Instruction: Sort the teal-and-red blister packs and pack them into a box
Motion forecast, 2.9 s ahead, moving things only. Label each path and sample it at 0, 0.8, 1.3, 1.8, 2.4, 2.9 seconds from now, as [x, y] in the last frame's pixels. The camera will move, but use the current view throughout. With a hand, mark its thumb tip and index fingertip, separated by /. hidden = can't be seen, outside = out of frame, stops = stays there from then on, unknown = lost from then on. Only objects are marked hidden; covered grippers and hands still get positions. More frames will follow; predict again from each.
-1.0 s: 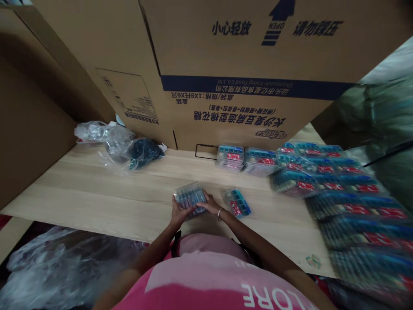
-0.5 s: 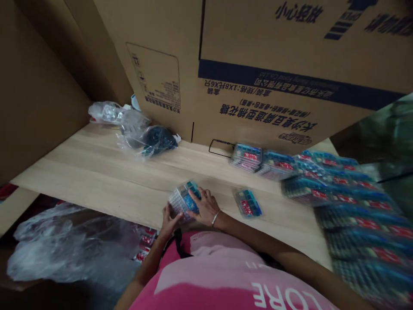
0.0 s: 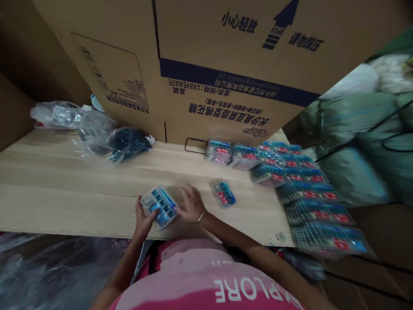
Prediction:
teal-and-red blister pack: [223, 194] [207, 200] [204, 204] [155, 206] [158, 208] [159, 208]
right hand: [177, 209]/[182, 188] [206, 213]/[210, 193] [202, 218]/[207, 196] [157, 230]/[159, 189] [217, 161]/[215, 146] [222, 155]/[217, 140]

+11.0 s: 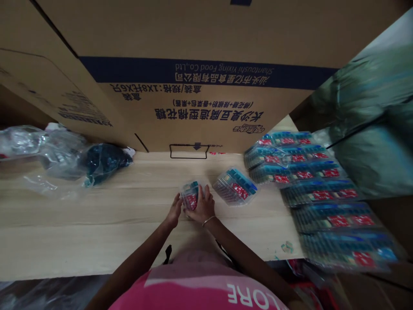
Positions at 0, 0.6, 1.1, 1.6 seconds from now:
right hand: [186, 211]/[200, 186] [190, 215]/[199, 186] [194, 199]/[201, 185] [199, 200]/[201, 190]

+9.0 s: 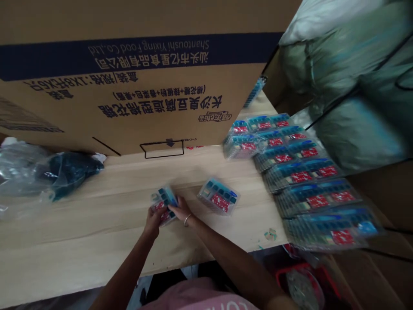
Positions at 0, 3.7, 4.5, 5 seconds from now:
clear plastic blister lid: hidden hidden [230, 169] [208, 185]
left hand: [168, 207]/[163, 206] [154, 197]/[155, 185] [225, 165]/[219, 164] [198, 185]/[194, 182]

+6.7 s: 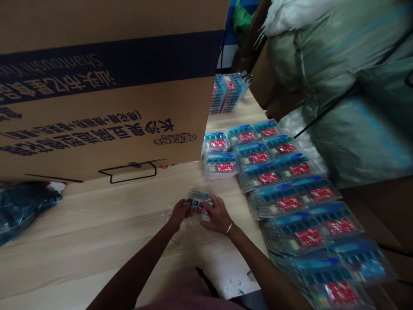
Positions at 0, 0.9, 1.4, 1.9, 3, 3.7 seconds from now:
teal-and-red blister pack: [201, 205] [196, 203] [188, 213] [159, 238] outside outside
left hand: [189, 201]/[190, 204] [145, 204]/[138, 195] [178, 214]/[172, 202] unknown
right hand: [203, 223]/[201, 203] [201, 221]/[197, 199] [193, 228]/[189, 206] [157, 252]/[162, 230] outside outside

